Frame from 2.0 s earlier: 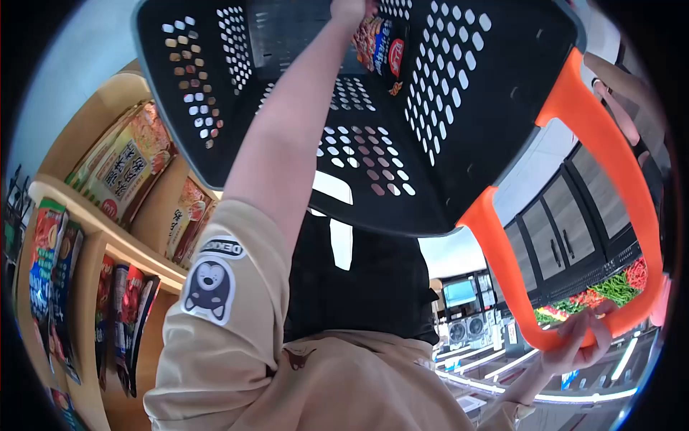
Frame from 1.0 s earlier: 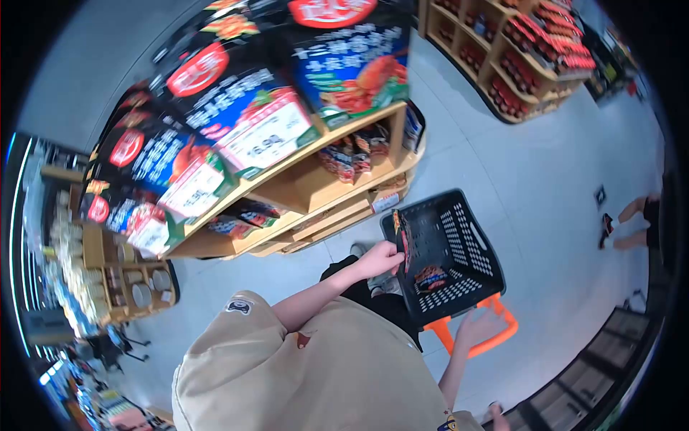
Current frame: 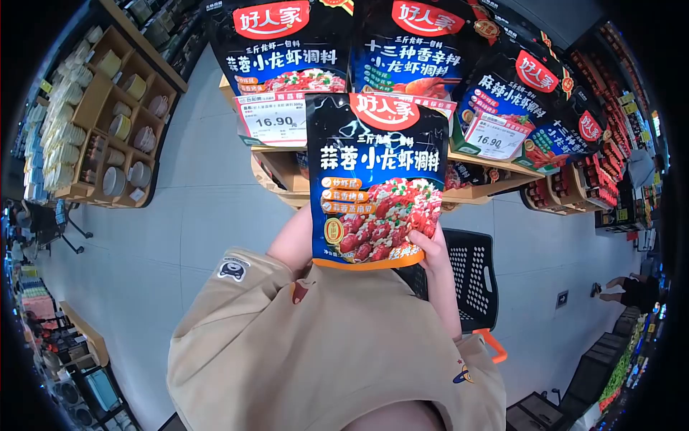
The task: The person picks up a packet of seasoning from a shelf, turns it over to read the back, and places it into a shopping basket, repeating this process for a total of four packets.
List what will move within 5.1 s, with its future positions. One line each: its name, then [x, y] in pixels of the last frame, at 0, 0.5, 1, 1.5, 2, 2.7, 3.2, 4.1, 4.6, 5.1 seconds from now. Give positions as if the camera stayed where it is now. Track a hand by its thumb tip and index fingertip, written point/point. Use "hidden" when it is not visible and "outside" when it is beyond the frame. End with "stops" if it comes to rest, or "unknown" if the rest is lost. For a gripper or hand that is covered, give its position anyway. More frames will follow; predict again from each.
black and blue crayfish seasoning packet: [375, 180] [391, 177] [406, 179] [440, 205] [429, 231] [445, 281] [448, 307] [413, 316] [420, 301] [418, 300]
left hand: [348, 136]/[393, 133] [338, 144]/[389, 153] [348, 182]/[375, 183] [393, 202]/[394, 199] [442, 247]/[436, 268] [457, 295]/[453, 312] [461, 317]/[458, 334] [431, 322]/[431, 340] [431, 311]/[436, 328] [420, 293]/[423, 300]
right hand: [410, 235]/[409, 203] [420, 244]/[422, 215] [424, 247]/[424, 224] [433, 273]/[437, 255] [395, 336]/[392, 296] [433, 378]/[431, 354] [477, 347]/[480, 338] [475, 352]/[472, 355] [471, 340]/[470, 340] [489, 332]/[464, 316]

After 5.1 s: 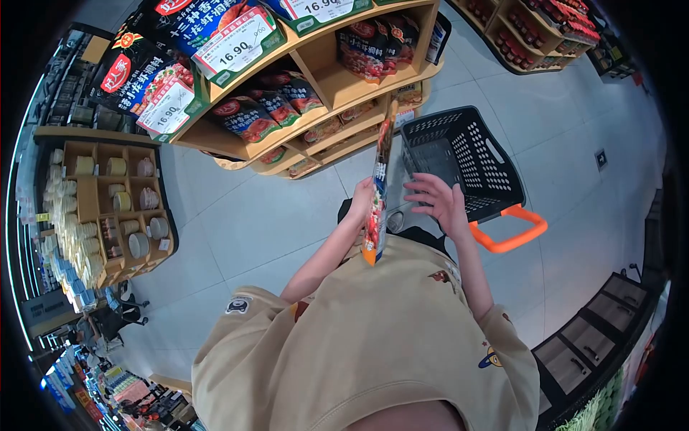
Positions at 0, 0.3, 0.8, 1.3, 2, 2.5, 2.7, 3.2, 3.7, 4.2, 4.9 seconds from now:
black and blue crayfish seasoning packet: [379, 189] [400, 186] [390, 161] [361, 87] [360, 70] [353, 63] stops
left hand: [374, 179]/[382, 186] [370, 176]/[377, 187] [344, 154]/[348, 164] [302, 188]/[303, 190] [287, 188]/[290, 191] [292, 186]/[294, 190] [298, 186]/[300, 190] [365, 154]/[364, 159] [434, 182]/[435, 184] [440, 198]/[440, 194] [447, 197]/[443, 196]
right hand: [456, 180]/[417, 176] [436, 186]/[415, 174] [411, 160]/[411, 173] [375, 87]/[379, 91] [362, 67]/[366, 65] [423, 134]/[426, 128] [480, 177]/[484, 168] [516, 229]/[523, 223] [516, 235]/[519, 228] stops

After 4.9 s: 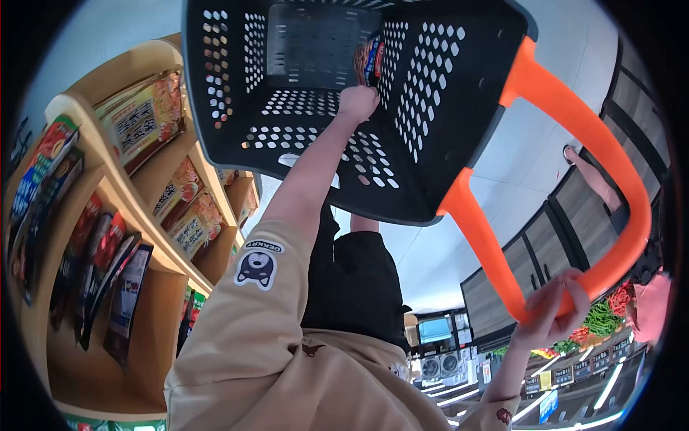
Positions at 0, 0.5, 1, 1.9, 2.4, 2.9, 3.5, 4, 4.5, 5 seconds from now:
black shopping basket with orange handle: [344, 92] [333, 98] [290, 181] stops
black and blue crayfish seasoning packet: [369, 62] [342, 93] [275, 404] [211, 382] [212, 380] [227, 397] [229, 418] [228, 414] [223, 413] [214, 391]
left hand: [376, 98]/[370, 99] [367, 195]/[360, 198] outside [227, 411]/[227, 402] [223, 403]/[228, 395] [231, 419]/[235, 420] outside [238, 426]/[247, 429] [220, 393]/[218, 384] [263, 316]/[264, 308]
right hand: [559, 285]/[565, 281] [563, 304]/[567, 294] [365, 399]/[359, 418] [246, 422]/[235, 411] [240, 416]/[233, 403] outside outside outside outside [207, 400]/[201, 390]

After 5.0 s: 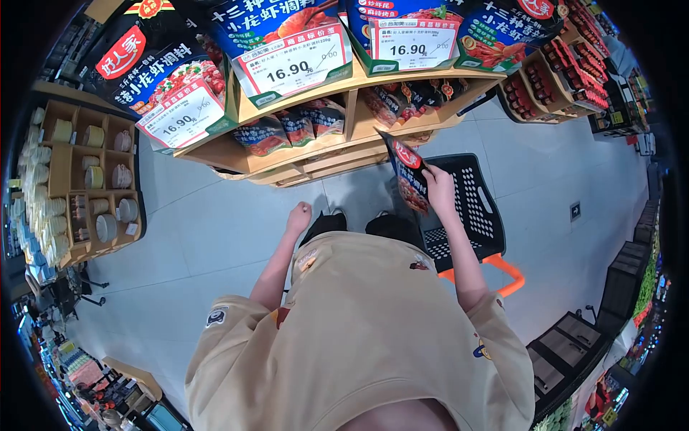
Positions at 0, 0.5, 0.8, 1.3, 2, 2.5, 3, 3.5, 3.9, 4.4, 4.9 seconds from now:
black shopping basket with orange handle: [463, 210] [463, 210] [463, 210] [463, 210] [463, 210] [463, 210] [458, 223] [454, 244] [454, 266] [452, 251] [411, 259]
black and blue crayfish seasoning packet: [408, 172] [371, 116] stops
left hand: [309, 208]/[308, 208] [286, 262]/[287, 263] [288, 254]/[290, 253] [290, 233]/[292, 234] [312, 212]/[314, 213] [330, 247]/[330, 248] [327, 283]/[328, 282] [318, 300]/[319, 299] [320, 307]/[321, 306] [334, 328]/[335, 326] [353, 307]/[353, 304]
right hand: [426, 170]/[426, 167] [383, 105]/[383, 103] [383, 116]/[387, 116] [416, 241]/[416, 244] [410, 248]/[411, 248] [445, 279]/[456, 272] [459, 287]/[461, 284] [473, 312]/[475, 309] [522, 323]/[535, 317] [523, 293]/[525, 292] [500, 270]/[504, 268]

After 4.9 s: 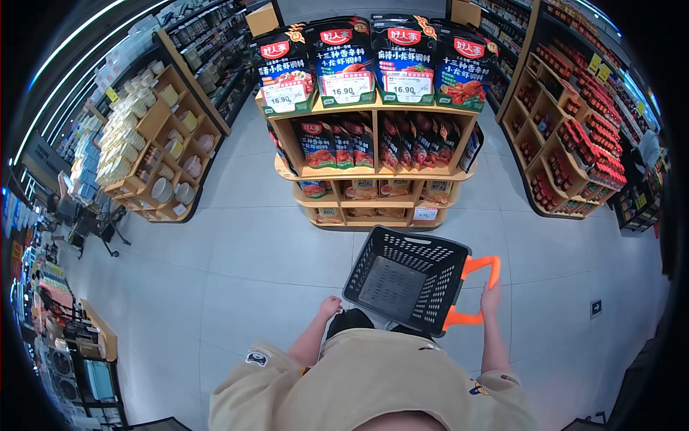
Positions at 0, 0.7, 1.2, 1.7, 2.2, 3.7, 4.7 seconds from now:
black shopping basket with orange handle: [406, 278] [296, 259] [248, 244] [234, 232] [234, 207] [229, 180] [201, 146]
black and blue crayfish seasoning packet: [281, 68] [281, 68] [281, 68] [281, 68] [281, 68] [279, 60] [250, 113]
left hand: [339, 300]/[341, 301] [299, 286]/[300, 283] [282, 240]/[269, 236] [255, 227]/[252, 234] [229, 230]/[229, 235] [210, 207]/[211, 208] [230, 133]/[242, 138]
right hand: [487, 283]/[493, 282] [339, 248]/[348, 245] [317, 265]/[316, 259] [369, 268]/[369, 269] [334, 164]/[331, 163] [292, 56]/[293, 55] [259, 96]/[260, 96]

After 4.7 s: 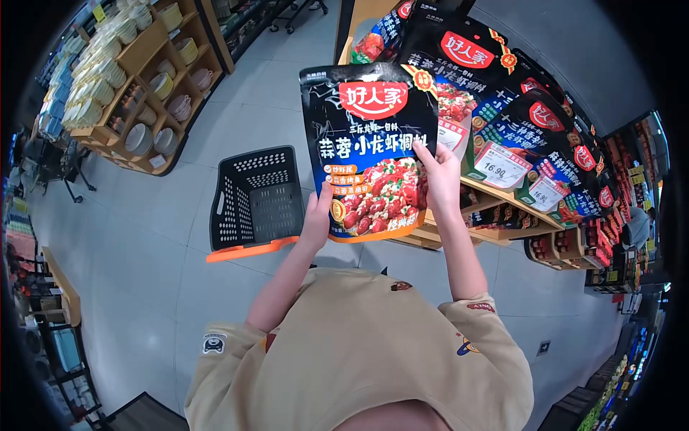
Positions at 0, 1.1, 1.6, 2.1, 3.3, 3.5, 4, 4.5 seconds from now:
black and blue crayfish seasoning packet: [371, 151] [369, 170] [314, 195] [313, 189] [326, 192] [326, 193] [333, 196] [333, 194]
right hand: [417, 145]/[412, 140] [400, 227]/[401, 207] [347, 269]/[340, 235] [367, 249]/[360, 233] [385, 233]/[382, 218] stops

